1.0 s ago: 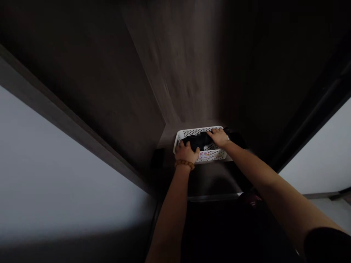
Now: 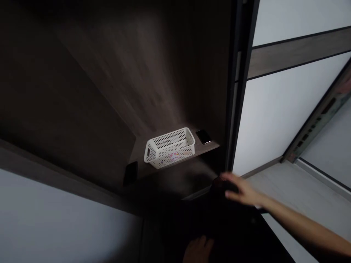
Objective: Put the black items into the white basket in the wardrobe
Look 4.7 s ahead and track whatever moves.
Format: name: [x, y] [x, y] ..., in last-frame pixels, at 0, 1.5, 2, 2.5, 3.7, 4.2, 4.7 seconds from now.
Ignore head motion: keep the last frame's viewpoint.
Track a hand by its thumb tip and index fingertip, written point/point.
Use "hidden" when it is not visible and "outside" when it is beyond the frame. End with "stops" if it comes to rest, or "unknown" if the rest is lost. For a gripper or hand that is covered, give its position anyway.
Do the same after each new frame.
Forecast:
white sliding wardrobe door with wood stripe: [291, 102] [266, 100] [254, 103] [242, 106] [233, 103] stops
left hand: outside/[214, 242] [222, 131]/[224, 120] [215, 140]/[215, 121] [224, 142]/[217, 120] [212, 140]/[190, 124] [207, 142]/[189, 131] [218, 154]/[204, 142]
right hand: [230, 195]/[222, 178] [214, 150]/[211, 143] [240, 128]/[246, 113] [243, 138]/[250, 119] [259, 130]/[261, 114] [257, 132]/[259, 116] [255, 133]/[259, 115]

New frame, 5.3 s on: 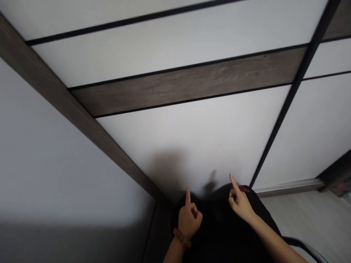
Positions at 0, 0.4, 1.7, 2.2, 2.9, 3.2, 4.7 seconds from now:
white sliding wardrobe door with wood stripe: [189, 117] [189, 117] [199, 117] [209, 118] [181, 125] [189, 123] [185, 130]
right hand: [230, 197]/[229, 174] [232, 163]/[231, 151] [209, 164]/[205, 152] [187, 173]/[180, 160] [163, 177]/[153, 165] [163, 170]/[153, 158] [194, 154]/[197, 144]

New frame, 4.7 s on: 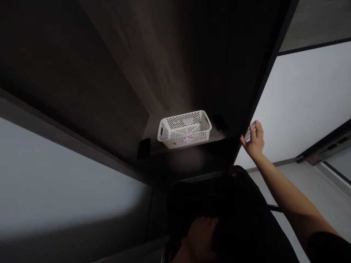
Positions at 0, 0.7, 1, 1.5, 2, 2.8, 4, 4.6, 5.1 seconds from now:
black folded umbrella: hidden [218, 228] [190, 159] [187, 122] [187, 127] [184, 104] stops
white perforated plastic basket: [184, 130] [184, 130] [184, 130] [184, 130] [184, 130] [182, 119] [180, 107] [183, 108] [183, 108]
white sliding wardrobe door with wood stripe: [302, 95] [290, 105] [292, 104] [275, 106] [275, 106] [275, 106] hidden [278, 82] [295, 128]
right hand: [241, 135]/[249, 123] [252, 133]/[262, 121] [256, 132]/[266, 121] [256, 135]/[268, 124] [216, 170]/[213, 163] [187, 121]/[201, 108] [185, 108]/[195, 97] [231, 132]/[239, 120] [256, 131]/[268, 117]

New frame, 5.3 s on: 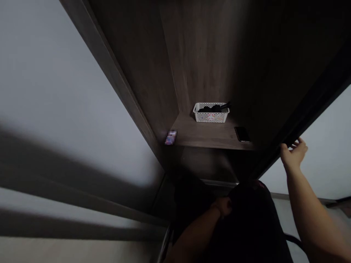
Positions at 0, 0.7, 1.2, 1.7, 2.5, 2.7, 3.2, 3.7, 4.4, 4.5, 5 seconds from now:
white sliding wardrobe door with wood stripe: [324, 146] outside outside outside [344, 106] [339, 105] [325, 104] [324, 104] [334, 104] [338, 104] [323, 110]
left hand: [230, 211]/[233, 207] [245, 160]/[250, 152] [278, 136]/[284, 118] [290, 136]/[301, 114] [285, 131]/[288, 107] [277, 127]/[277, 106] [266, 122]/[257, 105] [264, 121]/[249, 103] [262, 121]/[247, 103] [266, 121]/[248, 104] [294, 167]/[295, 190]
right hand: [278, 145]/[295, 137] [262, 146]/[270, 133] [293, 138]/[308, 126] [296, 132]/[324, 119] [317, 142]/outside [339, 139]/outside [336, 144]/outside [329, 145]/[342, 129] [325, 146]/[345, 130] [325, 146]/[343, 130] [349, 173]/[343, 195]

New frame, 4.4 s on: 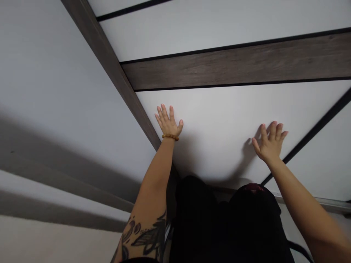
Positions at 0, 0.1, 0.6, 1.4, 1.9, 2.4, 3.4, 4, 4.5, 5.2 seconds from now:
white sliding wardrobe door with wood stripe: [230, 102] [232, 102] [220, 108] [212, 101] [226, 102] [227, 105] [217, 107] [227, 110] [237, 115] [239, 127]
left hand: [183, 119]/[170, 106] [184, 119]/[170, 107] [185, 152]/[193, 171] [184, 129]/[167, 116] [185, 135]/[174, 120] [169, 128]/[150, 120] [179, 148]/[178, 138] [179, 177]/[184, 172] [180, 173]/[184, 170] [182, 176]/[185, 176]
right hand: [252, 140]/[262, 124] [251, 140]/[261, 124] [251, 162]/[247, 182] [227, 139]/[229, 118] [219, 137]/[220, 119] [212, 140]/[212, 122] [176, 138]/[175, 124] [194, 134]/[194, 122] [204, 134]/[207, 121] [213, 135]/[225, 126]

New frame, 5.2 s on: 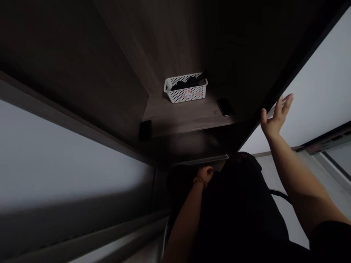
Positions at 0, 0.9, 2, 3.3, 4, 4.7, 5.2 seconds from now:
black folded umbrella: [186, 83] [186, 83] [186, 83] [186, 83] [188, 110] [224, 201] [234, 213]
white perforated plastic basket: [186, 89] [186, 89] hidden [189, 111] stops
white sliding wardrobe door with wood stripe: [315, 91] [298, 100] [298, 100] [298, 100] [298, 100] [298, 100] outside
left hand: [212, 171]/[215, 169] [197, 119]/[197, 115] unknown
right hand: [262, 111]/[280, 95] [251, 134]/[261, 131] [227, 145]/[228, 142] [228, 145]/[226, 141] [190, 112]/[184, 107] [224, 206]/[214, 190] [289, 105]/[287, 106]

